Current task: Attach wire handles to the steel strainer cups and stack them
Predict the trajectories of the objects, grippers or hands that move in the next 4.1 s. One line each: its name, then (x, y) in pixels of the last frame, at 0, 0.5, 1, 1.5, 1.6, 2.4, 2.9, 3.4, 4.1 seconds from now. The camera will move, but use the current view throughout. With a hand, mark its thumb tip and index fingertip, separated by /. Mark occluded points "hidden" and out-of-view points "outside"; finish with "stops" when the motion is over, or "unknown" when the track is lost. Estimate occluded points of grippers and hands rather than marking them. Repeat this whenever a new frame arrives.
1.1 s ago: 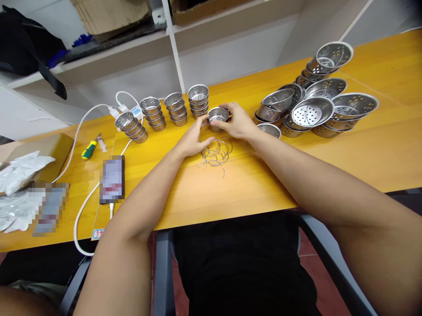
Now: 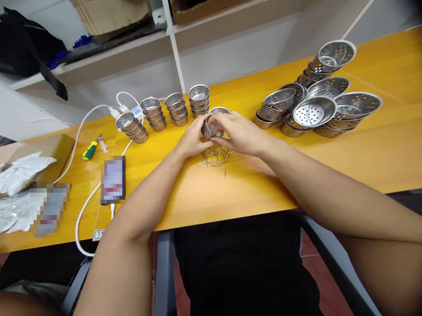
perforated steel strainer cup: (220, 111) (220, 111) (220, 111) (220, 111) (220, 111) (220, 111) (220, 111) (220, 111) (212, 127)
perforated steel strainer cup: (211, 127) (208, 124) (212, 125) (209, 126) (208, 126) (204, 122) (197, 115) (219, 106) (212, 118)
left hand: (219, 142)/(215, 114) (215, 138)/(208, 112) (215, 137)/(209, 114) (213, 134)/(212, 114) (213, 134)/(212, 114) (207, 129)/(205, 109) (208, 127)/(190, 102) (213, 129)/(203, 103) (208, 131)/(206, 107)
right hand: (210, 141)/(204, 129) (208, 142)/(201, 128) (206, 127)/(213, 131) (202, 133)/(217, 131) (202, 133)/(217, 131) (208, 127)/(222, 124) (211, 152)/(214, 147) (217, 117)/(217, 114) (212, 125)/(216, 125)

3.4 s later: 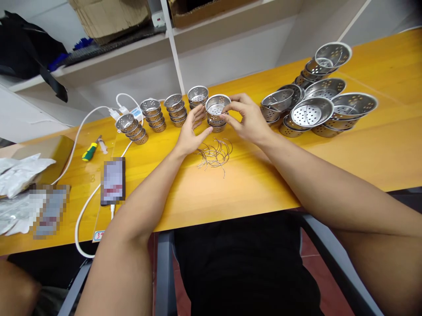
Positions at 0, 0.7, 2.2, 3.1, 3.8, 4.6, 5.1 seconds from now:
perforated steel strainer cup: (218, 107) (211, 119) (213, 117) hidden (216, 111) stops
perforated steel strainer cup: (278, 99) (278, 99) (270, 97) (208, 121) (205, 122) (207, 122) (201, 117)
left hand: (212, 130)/(202, 104) (207, 132)/(205, 109) (206, 132)/(204, 117) (211, 136)/(203, 105) (213, 137)/(203, 103) (212, 131)/(212, 106) (209, 133)/(201, 100)
right hand: (216, 118)/(216, 115) (211, 126)/(215, 126) (257, 100)/(265, 89) (209, 137)/(201, 139) (208, 136)/(212, 135) (210, 131)/(219, 127) (217, 132)/(221, 129)

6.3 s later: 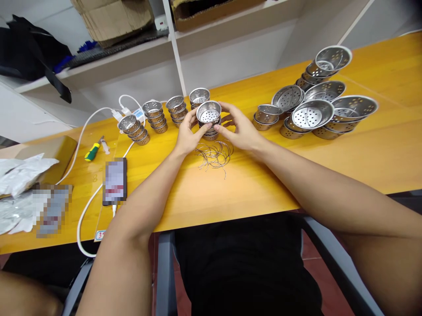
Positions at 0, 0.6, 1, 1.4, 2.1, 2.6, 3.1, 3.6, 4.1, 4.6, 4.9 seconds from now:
perforated steel strainer cup: (211, 137) (211, 137) (211, 138) (212, 137) (210, 136) (218, 129) stops
perforated steel strainer cup: (209, 114) (210, 117) (209, 118) (212, 117) (210, 114) (219, 105) stops
perforated steel strainer cup: (268, 112) (268, 112) (268, 112) (268, 112) (261, 110) (258, 108) (215, 113) (212, 124) (209, 122) stops
left hand: (209, 127)/(202, 108) (210, 129)/(204, 112) (211, 128)/(204, 112) (212, 127)/(205, 112) (214, 133)/(196, 103) (209, 132)/(203, 117) (215, 134)/(201, 101) (219, 141)/(212, 108) (214, 134)/(210, 108) stops
right hand: (213, 129)/(213, 103) (215, 125)/(210, 106) (213, 124)/(208, 107) (213, 122)/(209, 107) (230, 112)/(231, 84) (237, 111)/(246, 94) (212, 132)/(206, 123) (205, 142)/(209, 135) (210, 136)/(211, 130) (211, 134)/(217, 131) (210, 133)/(216, 130)

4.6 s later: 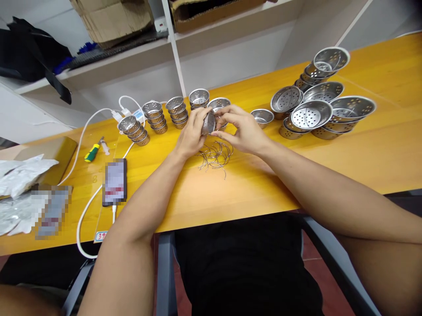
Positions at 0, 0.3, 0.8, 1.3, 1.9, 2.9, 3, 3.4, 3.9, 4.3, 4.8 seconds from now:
perforated steel strainer cup: (218, 130) (218, 130) (218, 130) (218, 130) (218, 130) hidden hidden hidden hidden (223, 125) (220, 116)
perforated steel strainer cup: (209, 123) (208, 122) (200, 117) (186, 112) (233, 91) (216, 115) (216, 114) (216, 114) (215, 114) (225, 95) (222, 87)
left hand: (212, 134)/(210, 109) (212, 134)/(208, 107) (208, 131)/(195, 104) (195, 119)/(177, 100) (216, 136)/(202, 106) (218, 135)/(211, 113) (218, 136)/(211, 112) (218, 135)/(213, 114) (216, 134)/(214, 115) (209, 131)/(204, 116) (207, 132)/(206, 121)
right hand: (211, 135)/(217, 131) (210, 134)/(216, 131) (214, 125)/(219, 119) (211, 153)/(211, 148) (227, 108)/(229, 102) (212, 128)/(209, 109) (211, 128)/(206, 111) (211, 128)/(208, 127) (210, 133)/(206, 128) (213, 121)/(223, 85) (223, 120)/(223, 111)

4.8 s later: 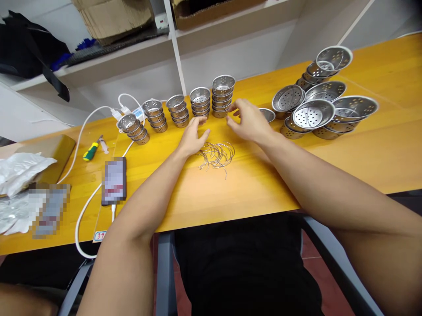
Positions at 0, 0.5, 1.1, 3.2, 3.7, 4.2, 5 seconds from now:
perforated steel strainer cup: (268, 115) (241, 120) (210, 126) hidden (124, 114) (130, 112) hidden
left hand: (208, 131)/(207, 119) (212, 132)/(209, 120) (213, 138)/(212, 114) unknown
right hand: (224, 118)/(224, 110) (235, 125)/(239, 126) (213, 142)/(206, 135) (212, 138)/(214, 135) (211, 139)/(213, 136) (211, 140)/(214, 137) (212, 149)/(214, 145)

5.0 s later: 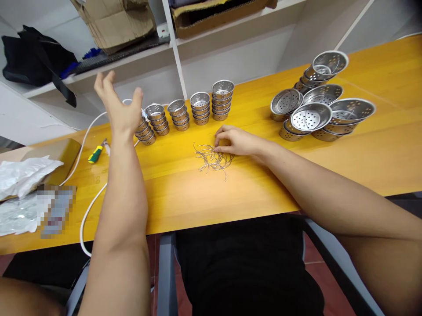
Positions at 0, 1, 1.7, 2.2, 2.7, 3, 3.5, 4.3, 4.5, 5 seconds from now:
perforated steel strainer cup: (286, 102) (276, 98) (212, 117) (209, 127) (210, 129) (209, 128) (211, 128) (195, 122) (193, 121) (201, 125)
left hand: (139, 97)/(117, 76) (205, 133)/(205, 133) (214, 135)/(202, 106) (211, 138)/(208, 116) (209, 139)/(210, 118) (211, 137)/(210, 117) (213, 135)/(214, 116) (205, 129)/(189, 112) (201, 123)/(191, 116) (207, 127)/(199, 123)
right hand: (212, 151)/(214, 147) (231, 120)/(250, 95) (204, 146)/(199, 122) (208, 142)/(203, 125) (207, 142)/(208, 140) (207, 133)/(215, 134) (205, 135)/(222, 135) (214, 157)/(213, 150) (215, 147)/(209, 138) (213, 145)/(208, 145)

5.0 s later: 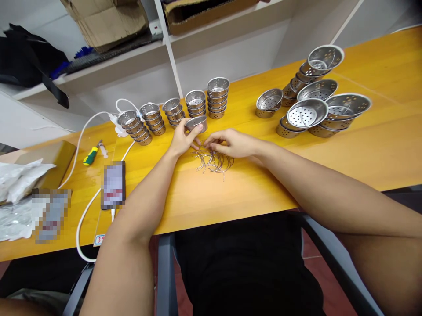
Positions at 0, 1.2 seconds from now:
left hand: (203, 126)/(195, 122) (206, 136)/(196, 121)
right hand: (209, 144)/(204, 145) (240, 107)/(248, 96)

